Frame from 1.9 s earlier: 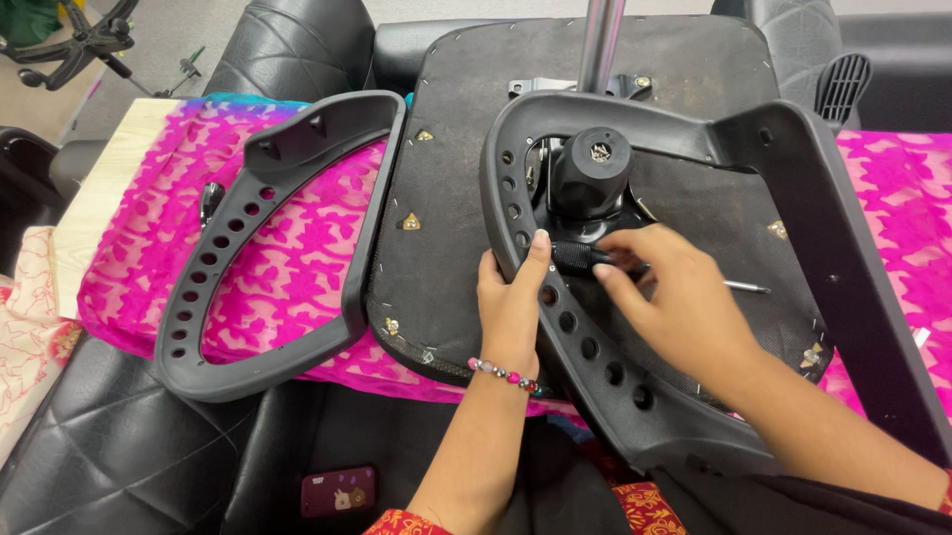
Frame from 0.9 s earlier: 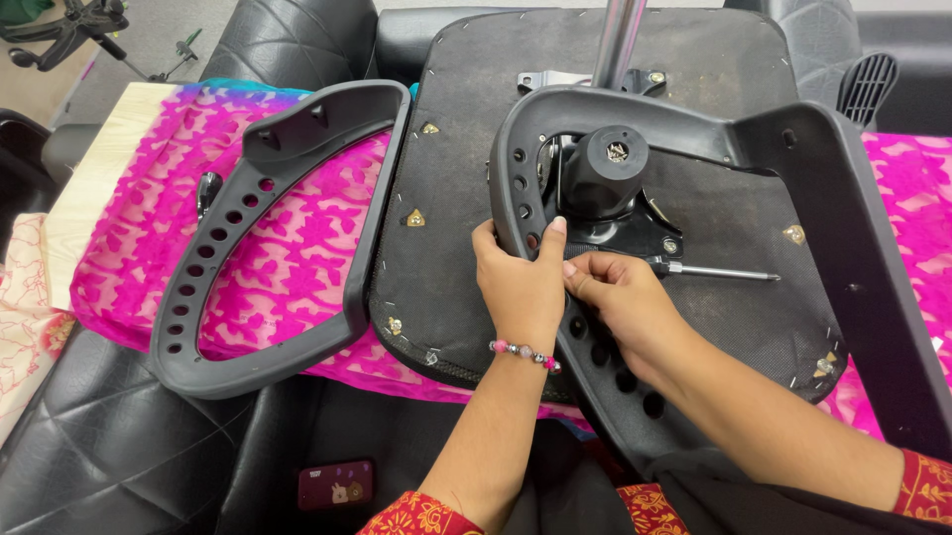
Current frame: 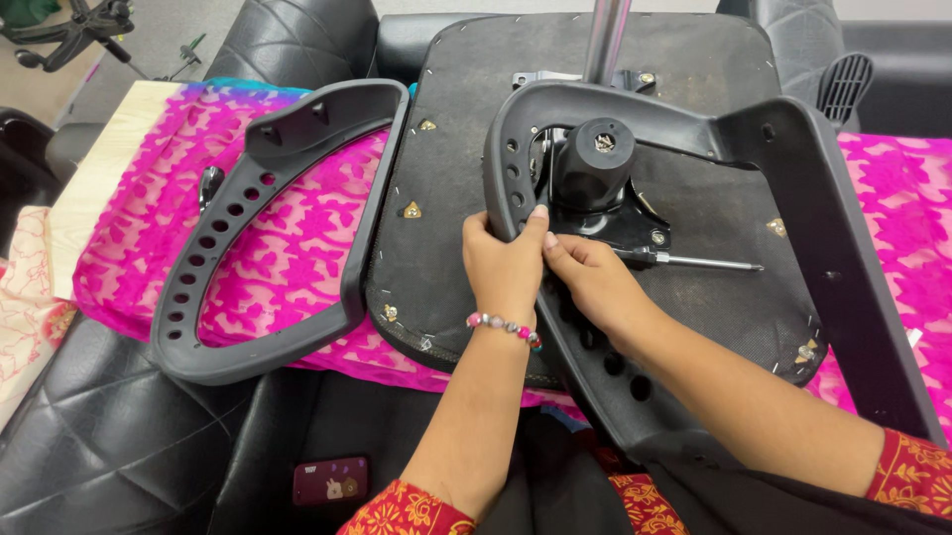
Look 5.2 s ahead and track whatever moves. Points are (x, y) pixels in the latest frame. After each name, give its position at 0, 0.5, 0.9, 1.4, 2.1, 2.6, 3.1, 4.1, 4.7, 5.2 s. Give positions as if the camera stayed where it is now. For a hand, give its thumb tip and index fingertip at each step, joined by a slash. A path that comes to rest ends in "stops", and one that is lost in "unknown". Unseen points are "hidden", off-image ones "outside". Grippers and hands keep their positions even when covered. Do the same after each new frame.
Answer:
left hand: (540, 208)/(505, 210) (541, 191)/(492, 196) (533, 177)/(504, 200) (532, 189)/(514, 201) (538, 199)/(530, 206) (538, 198)/(531, 207) (540, 205)/(530, 210) (553, 240)/(539, 236) (544, 213)/(515, 225) (541, 215)/(526, 222)
right hand: (546, 236)/(523, 256) (542, 250)/(549, 274) (541, 245)/(548, 282) (548, 239)/(541, 273) (540, 255)/(557, 286) (533, 278)/(555, 287) (535, 286)/(570, 303) (552, 265)/(570, 296) (550, 247)/(549, 275) (549, 252)/(554, 280)

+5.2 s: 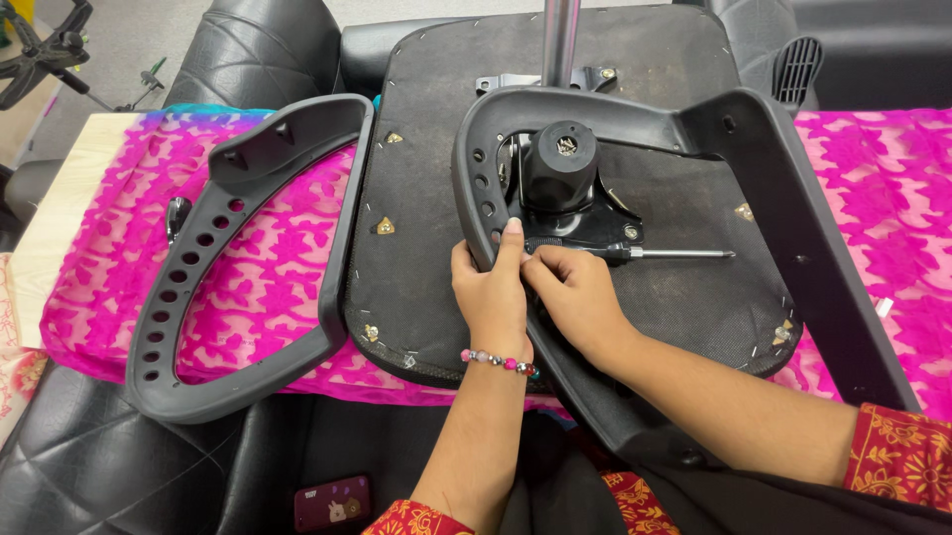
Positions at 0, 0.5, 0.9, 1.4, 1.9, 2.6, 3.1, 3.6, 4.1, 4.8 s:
black-handled screwdriver: (628, 253) (628, 253) (628, 253) (628, 253) (627, 259) (625, 182) (686, 196) (645, 250) (699, 182) (690, 210)
left hand: (512, 224)/(499, 231) (515, 224)/(500, 231) (516, 229)/(505, 239) (521, 234)/(508, 241) (533, 246)/(512, 239) (518, 237)/(505, 239) (492, 226)/(502, 234) (497, 221)/(505, 243) (503, 222)/(503, 244) (508, 224)/(507, 242)
right hand: (524, 260)/(531, 287) (537, 243)/(549, 290) (541, 240)/(546, 288) (633, 259)/(636, 219) (644, 266)/(652, 260) (589, 259)/(582, 262) (582, 241)/(576, 246) (553, 259)/(544, 256) (589, 238)/(582, 245) (575, 252)/(571, 254)

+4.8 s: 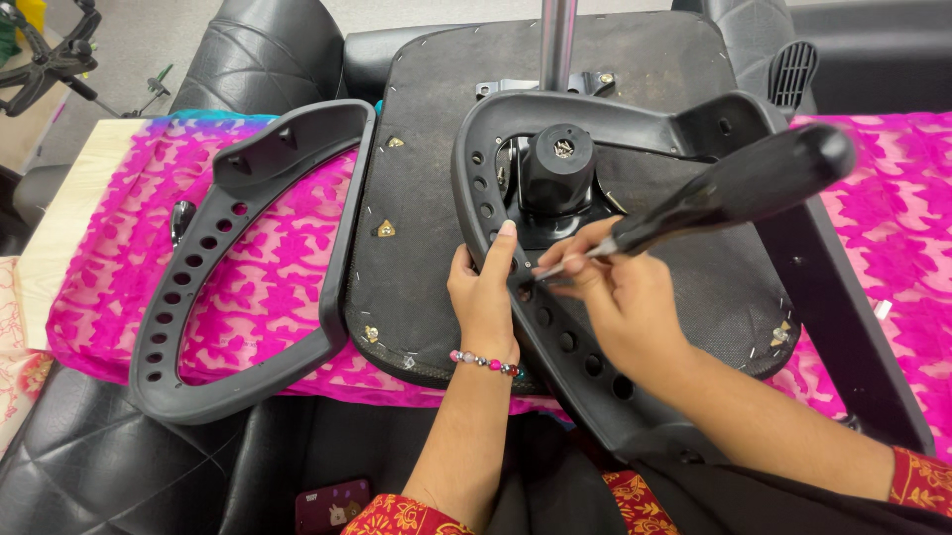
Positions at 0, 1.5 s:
black-handled screwdriver: (684, 211) (669, 183)
left hand: (506, 226)/(505, 243) (475, 223)/(498, 248)
right hand: (571, 253)/(568, 255) (560, 234)/(562, 234)

